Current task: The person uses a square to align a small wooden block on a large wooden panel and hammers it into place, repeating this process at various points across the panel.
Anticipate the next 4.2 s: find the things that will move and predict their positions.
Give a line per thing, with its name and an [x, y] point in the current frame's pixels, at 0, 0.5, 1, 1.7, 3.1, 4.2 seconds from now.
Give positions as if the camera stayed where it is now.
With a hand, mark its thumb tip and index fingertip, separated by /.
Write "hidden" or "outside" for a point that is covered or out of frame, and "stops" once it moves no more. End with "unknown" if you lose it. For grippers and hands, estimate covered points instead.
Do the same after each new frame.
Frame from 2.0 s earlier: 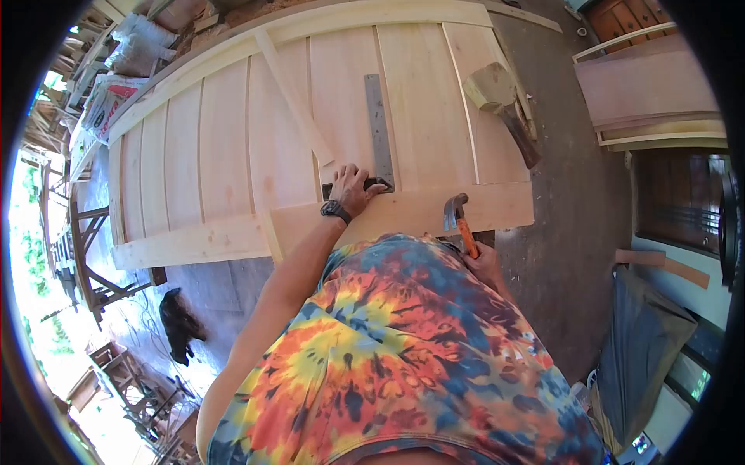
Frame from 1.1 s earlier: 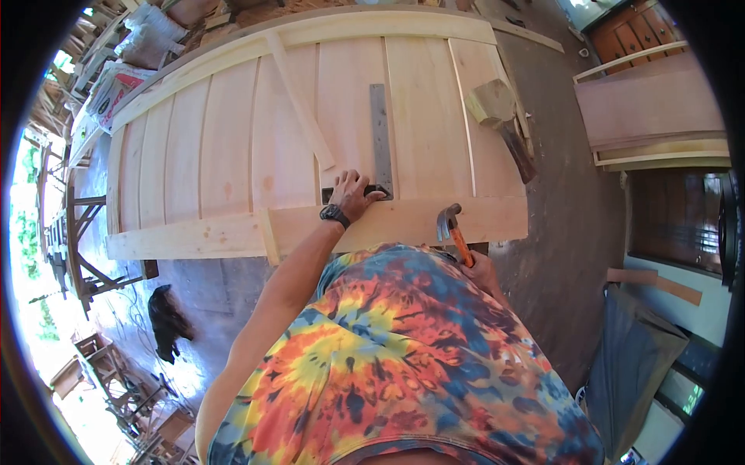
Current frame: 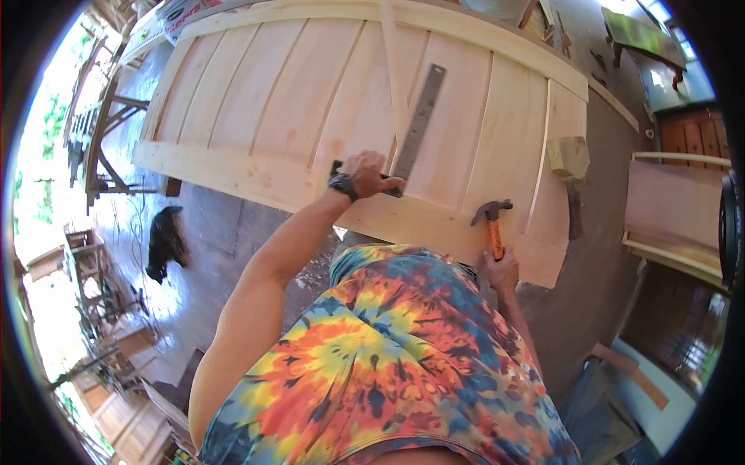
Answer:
metal try square with black handle: [413, 137] [343, 108] [348, 115] [372, 134] [341, 124] [310, 122]
claw hammer with orange and black handle: [495, 237] [453, 225] stops
small wooden block: [319, 201] [319, 201] [316, 198] [415, 128] [457, 158] [394, 194]
long thin wooden strip: [393, 64] [393, 64] [393, 64] [396, 75] [429, 70] [446, 74]
left hand: [402, 183]/[379, 169] [341, 148]/[318, 143] [343, 150]/[324, 143] [364, 171]/[347, 162] [331, 161]/[313, 154] [303, 154]/[291, 146]
right hand: [487, 253]/[499, 254] [436, 217]/[453, 204] [318, 215]/[327, 194] [405, 145]/[416, 140] [448, 170]/[462, 157] [376, 198]/[396, 195]

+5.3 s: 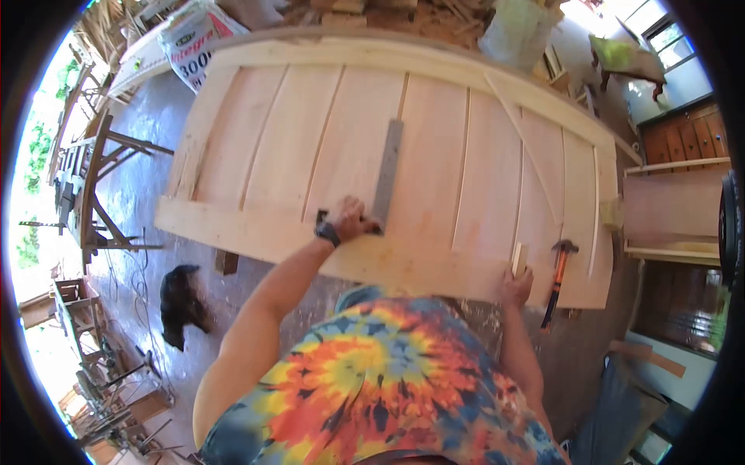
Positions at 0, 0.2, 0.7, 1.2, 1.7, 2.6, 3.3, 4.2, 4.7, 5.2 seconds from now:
metal try square with black handle: [387, 184] [375, 183] [375, 184] [367, 182] [372, 184] [375, 183] [370, 182] [244, 167] [223, 160] [243, 175]
small wooden block: [518, 262] [519, 260] [520, 258] [520, 257] [521, 257] [520, 256] [491, 250] [379, 231] stops
left hand: [378, 222]/[360, 213] [368, 220]/[350, 211] [370, 220]/[350, 212] [360, 219]/[342, 211] [368, 220]/[347, 211] [368, 221]/[352, 214] [343, 214]/[337, 213] [221, 192]/[221, 190] [209, 194]/[205, 189] [227, 219]/[226, 210]
right hand: [510, 267]/[524, 265] [510, 265]/[525, 265] [510, 262]/[526, 265] [509, 262]/[526, 265] [510, 263]/[526, 266] [511, 262]/[526, 265] [479, 258]/[493, 259] [362, 236]/[388, 238] stops

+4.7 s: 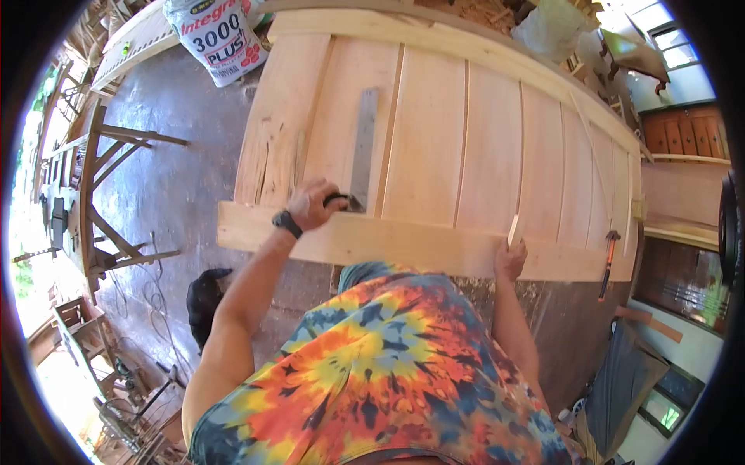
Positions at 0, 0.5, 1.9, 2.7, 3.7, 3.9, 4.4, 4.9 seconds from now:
metal try square with black handle: [363, 157] [401, 181] [334, 153] [319, 154] stops
small wooden block: [514, 232] [514, 230] [489, 231] stops
left hand: [343, 202]/[334, 195] [385, 234]/[373, 221] [352, 226]/[346, 228] [344, 207]/[335, 196] stops
right hand: [505, 239]/[522, 237] [507, 238]/[524, 238] [364, 209]/[354, 187] [362, 218]/[354, 196] stops

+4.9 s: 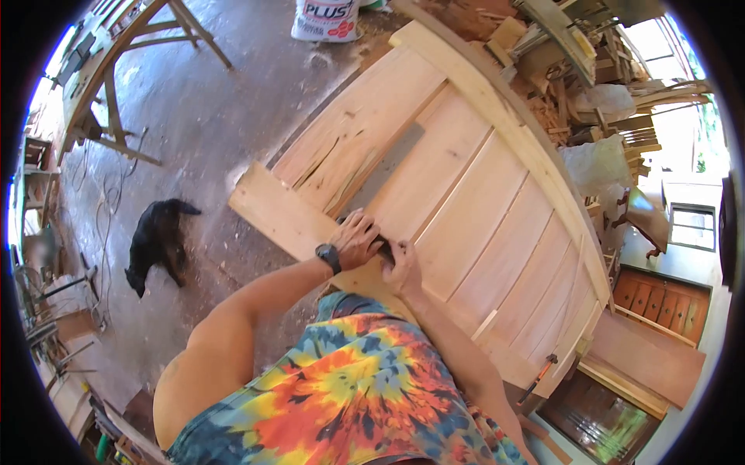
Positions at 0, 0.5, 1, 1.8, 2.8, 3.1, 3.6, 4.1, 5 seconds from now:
small wooden block: [484, 325] [487, 319] [489, 314] [487, 223] [470, 208] [450, 200] [445, 197] [478, 214] [433, 211]
left hand: [379, 244]/[377, 230] [381, 245]/[381, 231] [454, 275]/[455, 265] [464, 239]/[447, 228] [462, 223]/[450, 216] [459, 223]/[450, 219] [458, 220]/[450, 216] [454, 223]/[449, 212] [413, 213]/[413, 212]
right hand: [385, 262]/[391, 240] [481, 295]/[499, 285] [473, 321]/[481, 320] [533, 361]/[548, 364] [516, 350]/[523, 348] [500, 342]/[511, 336] [511, 336]/[518, 333] [502, 370]/[512, 370] [551, 360]/[542, 361]

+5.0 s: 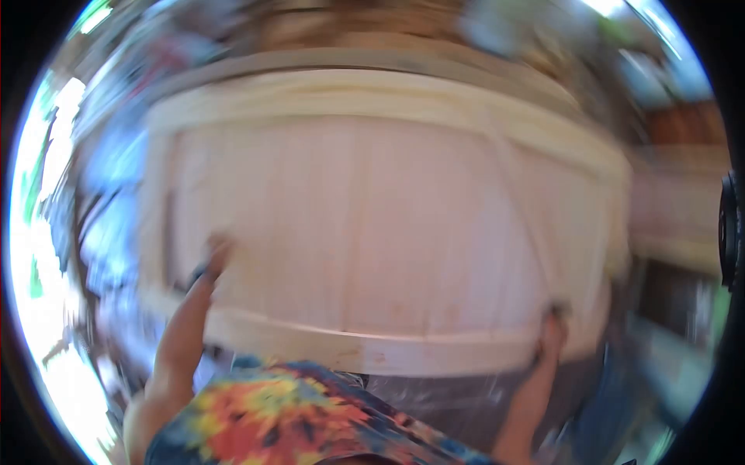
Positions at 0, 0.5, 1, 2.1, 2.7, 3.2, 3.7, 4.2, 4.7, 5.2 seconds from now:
claw hammer with orange and black handle: [555, 325] [514, 319] [237, 195] [215, 179] [200, 176] [188, 178] [233, 271] [226, 290] [232, 290] [238, 290]
small wooden block: [221, 242] [196, 167] [179, 134] [180, 134] [181, 134] [179, 134] [196, 160] [202, 244] [198, 233] [209, 232]
left hand: [229, 246]/[233, 243] [204, 168]/[202, 160] [182, 134]/[180, 127] [185, 134]/[183, 121] [182, 135]/[181, 120] [181, 134]/[180, 120] [199, 158]/[197, 144] [203, 256]/[204, 248] [202, 249]/[196, 228] [214, 253]/[207, 228]
right hand: [552, 311]/[541, 315] [518, 302]/[519, 304] [260, 220]/[267, 219] [233, 174]/[230, 183] [239, 168]/[237, 178] [225, 168]/[225, 181] [258, 286]/[264, 294] [260, 299]/[261, 307] [269, 302]/[266, 308] [274, 299]/[272, 305]

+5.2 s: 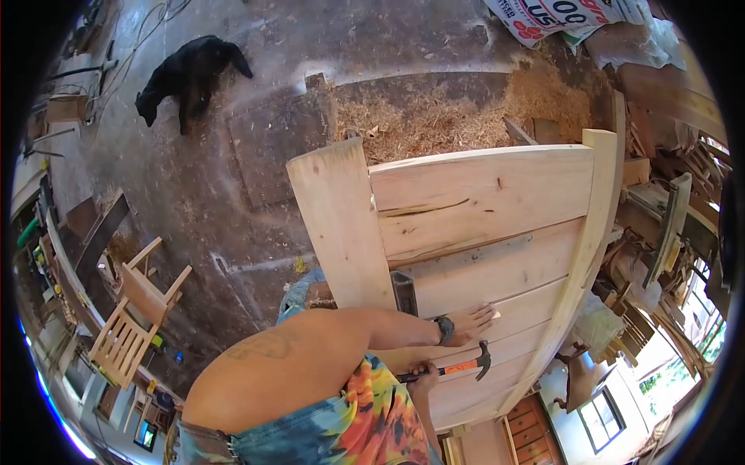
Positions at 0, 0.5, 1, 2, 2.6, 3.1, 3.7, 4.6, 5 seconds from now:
claw hammer with orange and black handle: [451, 370] [449, 370] [447, 370] [519, 346] [539, 328] [535, 342] [539, 325] [501, 383] [504, 384]
small wooden block: [489, 315] [490, 316] [491, 316] [558, 288] [562, 287] [561, 287] [561, 286] [557, 305] [563, 303]
right hand: [431, 362]/[426, 363] [431, 363]/[425, 364] [431, 363]/[426, 364] [510, 347]/[506, 343] [537, 330]/[527, 324] [535, 337]/[525, 335] [536, 325]/[524, 324] [500, 376]/[496, 377] [501, 375]/[498, 373]

